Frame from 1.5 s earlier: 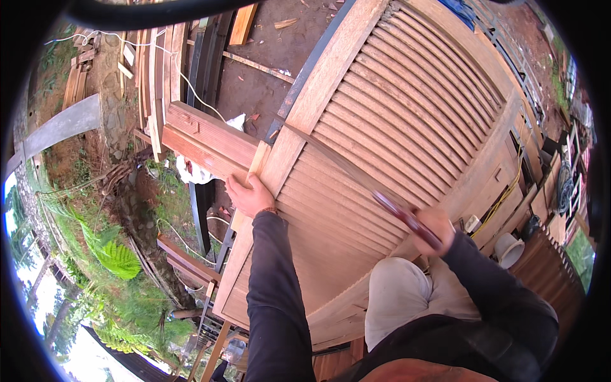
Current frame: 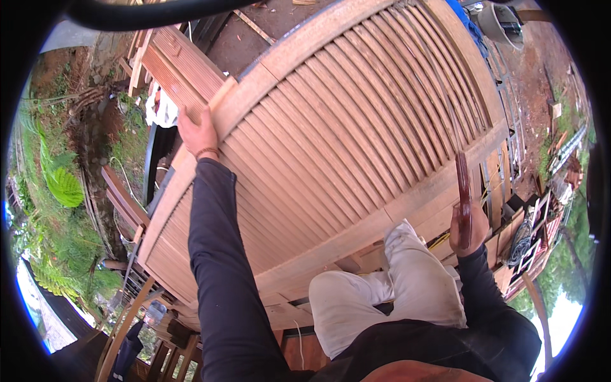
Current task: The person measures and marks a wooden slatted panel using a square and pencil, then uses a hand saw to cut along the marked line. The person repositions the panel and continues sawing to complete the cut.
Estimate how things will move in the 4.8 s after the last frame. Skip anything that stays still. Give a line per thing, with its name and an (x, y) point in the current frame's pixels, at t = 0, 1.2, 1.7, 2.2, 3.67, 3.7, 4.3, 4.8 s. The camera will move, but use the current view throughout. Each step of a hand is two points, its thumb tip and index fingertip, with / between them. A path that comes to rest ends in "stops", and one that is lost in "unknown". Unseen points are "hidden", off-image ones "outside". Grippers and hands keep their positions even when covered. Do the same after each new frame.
wooden louvered panel: (301, 162) (287, 161) (269, 181) (269, 185) (303, 326) (299, 327) (282, 251) (313, 294)
hand saw with red-brown handle: (456, 138) (444, 165) (430, 174) (439, 191) (528, 234) (526, 232) (563, 263) hidden
left hand: (206, 107)/(183, 107) (286, 260)/(289, 253) (291, 252)/(295, 244) (281, 259)/(287, 243) (270, 364)/(279, 353) (261, 365)/(272, 353) (180, 336)/(197, 327) (256, 345)/(205, 352)
right hand: (456, 211)/(458, 208) (451, 175)/(449, 174) (439, 152)/(427, 150) (450, 166)/(441, 170) (554, 231)/(538, 220) (555, 227)/(537, 220) (544, 269)/(546, 268) (553, 315)/(556, 312)

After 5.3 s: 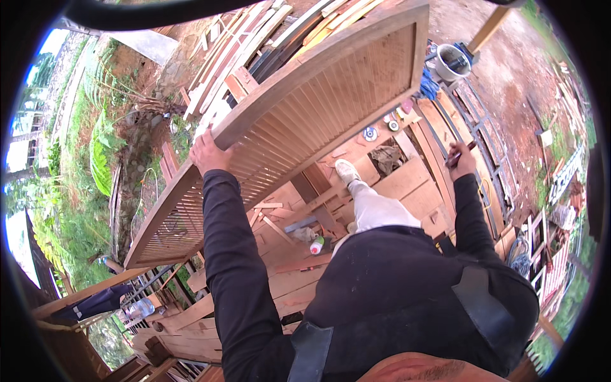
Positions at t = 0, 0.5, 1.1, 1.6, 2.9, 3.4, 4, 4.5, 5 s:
wooden louvered panel: (282, 138) (269, 112) (276, 155) (292, 149) (311, 115) stops
hand saw with red-brown handle: (464, 151) (442, 98) (435, 124) (442, 132) (329, 100) (331, 105) (331, 104) (330, 104) (323, 96)
left hand: (235, 146)/(210, 130) (225, 111)/(207, 99) (256, 120)/(241, 115) (269, 125)/(255, 116) (301, 80)/(297, 90) stops
right hand: (456, 142)/(453, 143) (410, 106)/(427, 106) (399, 124)/(414, 129) (409, 137)/(419, 139) (342, 127)/(349, 128) (345, 131)/(351, 130) (346, 129)/(352, 129) (344, 128)/(351, 130) (337, 122)/(343, 122)

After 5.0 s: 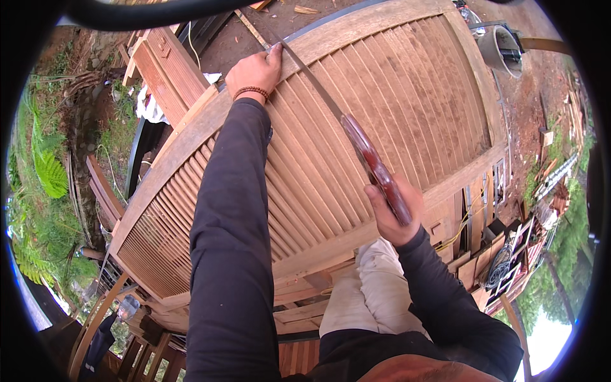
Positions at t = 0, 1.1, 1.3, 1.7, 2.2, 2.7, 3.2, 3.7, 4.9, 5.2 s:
hand saw with red-brown handle: (332, 105) (310, 76) (358, 149) (343, 128) (344, 133) (350, 144) (351, 148) (355, 159) (292, 50) (388, 206)
right hand: (365, 190)/(378, 192) (340, 149)/(345, 151) (380, 213)/(384, 211) (373, 204)/(375, 199) (374, 207)/(377, 203) (375, 215)/(376, 211) (378, 215)/(377, 210) (376, 221)/(377, 214) (321, 110)/(323, 113) (406, 281)/(411, 273)

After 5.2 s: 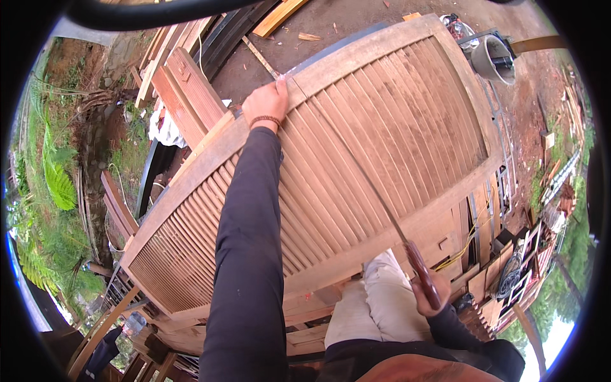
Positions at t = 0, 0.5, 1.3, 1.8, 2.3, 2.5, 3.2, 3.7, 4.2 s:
hand saw with red-brown handle: (391, 218) (430, 236) (382, 178) (356, 162) (332, 186) (329, 199) (292, 203) (291, 206) (292, 211)
left hand: (282, 78)/(276, 91) (335, 229)/(320, 213) (354, 232)/(331, 217) (351, 230)/(333, 221) (312, 246)/(288, 242) (315, 248)/(291, 245) (308, 254)/(288, 251) stops
right hand: (411, 287)/(415, 279) (428, 305)/(431, 303) (402, 226)/(402, 221) (375, 177)/(372, 166) (343, 188)/(336, 180) (343, 200)/(336, 196) (332, 206)/(324, 195) (328, 205)/(319, 196) (328, 211)/(321, 201)

